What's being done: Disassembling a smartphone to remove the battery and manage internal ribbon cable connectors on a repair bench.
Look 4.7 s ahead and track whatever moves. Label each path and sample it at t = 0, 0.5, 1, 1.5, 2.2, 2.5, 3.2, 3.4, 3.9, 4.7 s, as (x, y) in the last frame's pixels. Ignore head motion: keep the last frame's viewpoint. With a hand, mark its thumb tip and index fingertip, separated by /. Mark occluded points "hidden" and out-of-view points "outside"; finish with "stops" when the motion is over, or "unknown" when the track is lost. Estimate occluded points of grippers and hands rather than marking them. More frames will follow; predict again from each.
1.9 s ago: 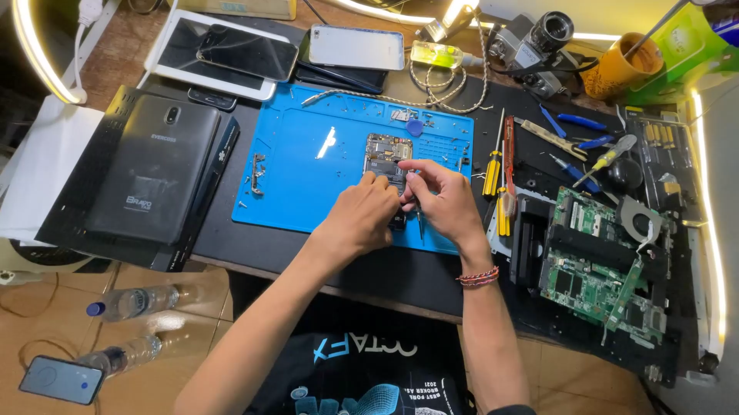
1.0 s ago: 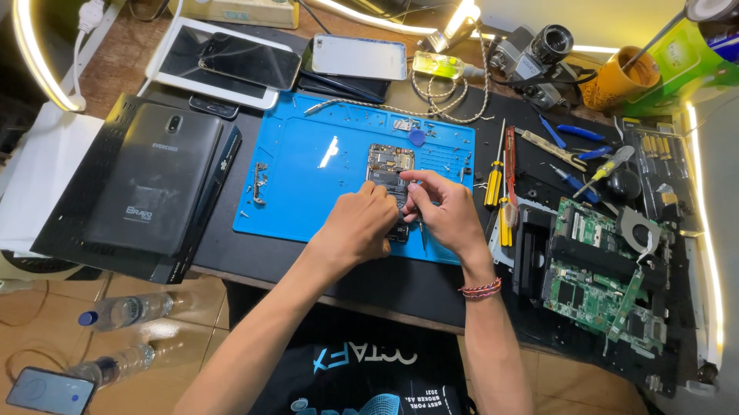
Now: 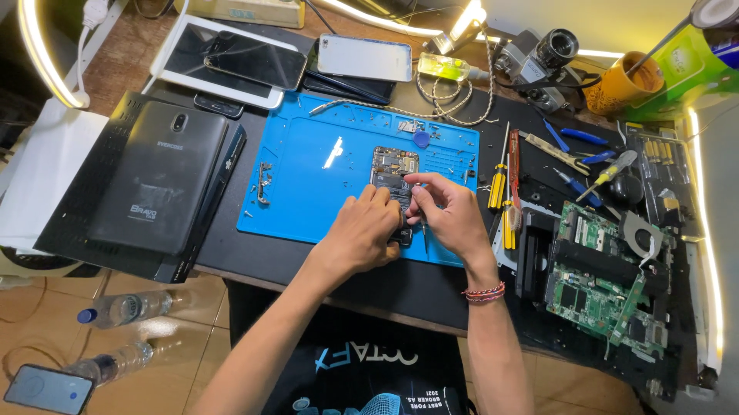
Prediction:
small silver precision screwdriver: (425, 232) (425, 231) (426, 209) (425, 214) (411, 218) (406, 221) (396, 224) (394, 226) (394, 226) (400, 227)
left hand: (393, 246)/(385, 222) (394, 247)/(390, 229) (390, 250)/(389, 228) (377, 244)/(377, 229) (375, 245)/(379, 229) (374, 250)/(379, 230) (373, 251)/(380, 231) (372, 251)/(379, 230) (372, 248)/(376, 228) (385, 242)/(387, 223)
right hand: (413, 190)/(402, 181) (415, 189)/(403, 179) (430, 186)/(427, 175) (412, 212)/(415, 202) (403, 220)/(412, 205) (398, 222)/(405, 208) (389, 230)/(397, 221) (391, 231)/(391, 221) (395, 226)/(394, 217) (398, 231)/(400, 224)

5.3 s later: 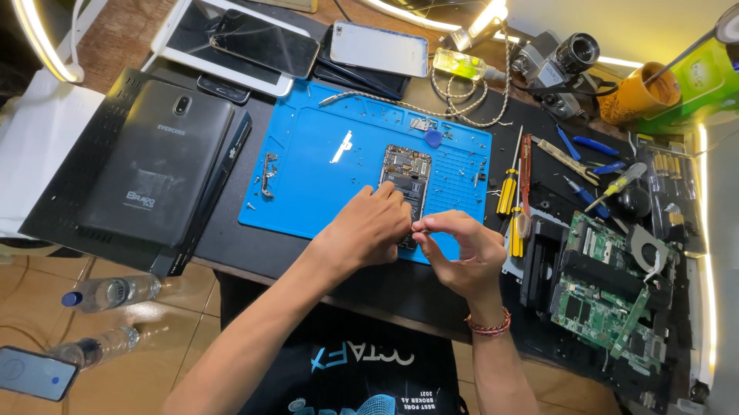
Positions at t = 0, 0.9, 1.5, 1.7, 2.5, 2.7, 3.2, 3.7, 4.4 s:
left hand: (390, 246)/(391, 221) (390, 248)/(390, 221) (390, 246)/(390, 225) (391, 243)/(390, 221) (392, 250)/(388, 221) (393, 246)/(385, 220) (390, 248)/(382, 222) (378, 244)/(372, 221) (380, 244)/(374, 218)

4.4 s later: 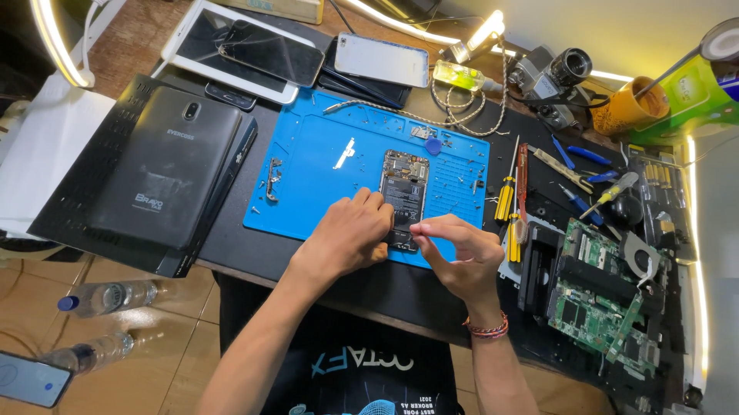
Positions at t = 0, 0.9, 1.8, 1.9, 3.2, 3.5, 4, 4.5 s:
small silver precision screwdriver: (415, 234) (416, 230) (425, 228) (424, 228) (409, 204) (411, 205) (428, 209) (414, 205)
left hand: (381, 248)/(376, 222) (387, 246)/(378, 228) (387, 250)/(382, 231) (398, 252)/(394, 236) (347, 206)/(366, 200) (345, 208)/(365, 201) (384, 244)/(370, 221) (384, 245)/(372, 228)
right hand: (414, 239)/(416, 227) (412, 235)/(421, 223) (421, 232)/(433, 220) (424, 229)/(438, 216) (410, 202)/(419, 190) (417, 202)/(428, 191) (434, 188)/(430, 182) (417, 193)/(413, 185)

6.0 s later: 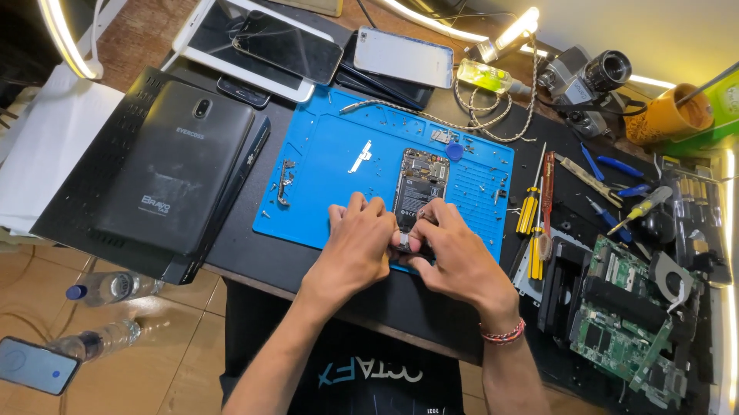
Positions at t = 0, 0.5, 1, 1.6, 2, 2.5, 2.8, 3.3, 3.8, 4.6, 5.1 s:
black phone speaker module: (405, 246) (409, 254) (407, 264) (414, 251) (408, 241) (367, 215) (367, 218) (382, 215) (526, 214) (427, 184) (369, 191)
red toothbrush: (547, 204) (547, 204) (547, 204) (547, 204) (547, 204) (547, 204) (547, 204) (547, 204) (562, 192) (521, 184) (433, 200)
left hand: (385, 251)/(384, 246) (385, 259)/(383, 250) (386, 256)/(384, 258) (390, 249)/(394, 255) (394, 244)/(395, 242) (350, 205)/(349, 197) (351, 206)/(348, 200) (365, 206)/(368, 197) (514, 203)/(526, 184) (411, 183)/(409, 175) (368, 208)/(366, 200)
right hand: (414, 264)/(421, 255) (421, 269)/(427, 257) (421, 273)/(424, 256) (417, 267)/(422, 251) (409, 248)/(418, 251) (380, 212)/(378, 188) (366, 191)/(378, 175) (435, 173)/(441, 201) (551, 218)/(563, 205) (506, 172)/(495, 168) (441, 199)/(432, 196)

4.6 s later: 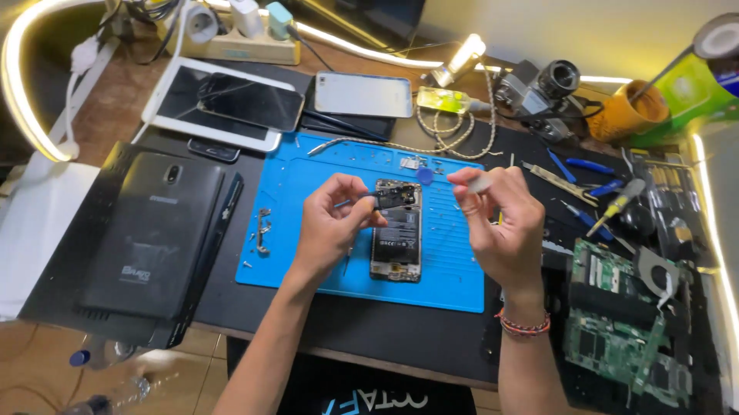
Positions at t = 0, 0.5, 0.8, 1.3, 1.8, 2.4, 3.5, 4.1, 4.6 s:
black phone speaker module: (389, 199) (335, 214) (346, 216) (348, 221) (349, 225) stops
red toothbrush: (477, 190) (399, 214) (382, 235) (383, 237) (388, 227) (393, 216) stops
left hand: (374, 200)/(371, 192) (334, 230)/(333, 222) (342, 234)/(339, 225) (340, 241)/(341, 234) stops
right hand: (457, 182)/(448, 179) (404, 213)/(396, 211) (383, 236)/(375, 233) (385, 238)/(375, 234) (392, 233)/(384, 228) (393, 221)/(384, 215) (393, 223)/(383, 216) (397, 220)/(391, 211) (393, 218)/(385, 210)

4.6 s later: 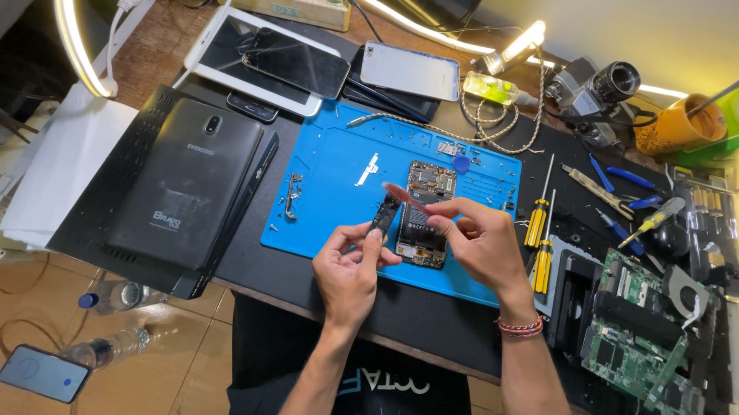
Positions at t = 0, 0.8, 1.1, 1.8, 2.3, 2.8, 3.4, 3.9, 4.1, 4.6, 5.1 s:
black phone speaker module: (382, 219) (387, 211) (386, 212) (370, 214) (387, 237) (370, 232) (374, 228) (352, 216) (351, 208) (347, 208) (358, 201)
red toothbrush: (428, 211) (418, 230) (416, 239) (413, 229) (425, 216) (421, 227) (440, 204) (429, 210) (424, 213) (428, 210) (453, 199)
left hand: (378, 232)/(379, 227) (378, 233)/(375, 221) (380, 235)/(377, 228) (381, 232)/(382, 225) (386, 237)/(389, 231) (375, 232)/(371, 238) (377, 234)/(372, 239) (350, 219)/(350, 210) (351, 207)/(352, 199) (347, 221)/(353, 207) (366, 221)/(364, 209)
right hand: (430, 217)/(424, 208) (421, 230)/(413, 225) (417, 237)/(408, 229) (392, 243)/(398, 214) (413, 233)/(406, 224) (426, 228)/(411, 226) (441, 213)/(430, 205) (422, 224)/(422, 207) (421, 225)/(417, 208) (424, 224)/(421, 211) (450, 211)/(455, 196)

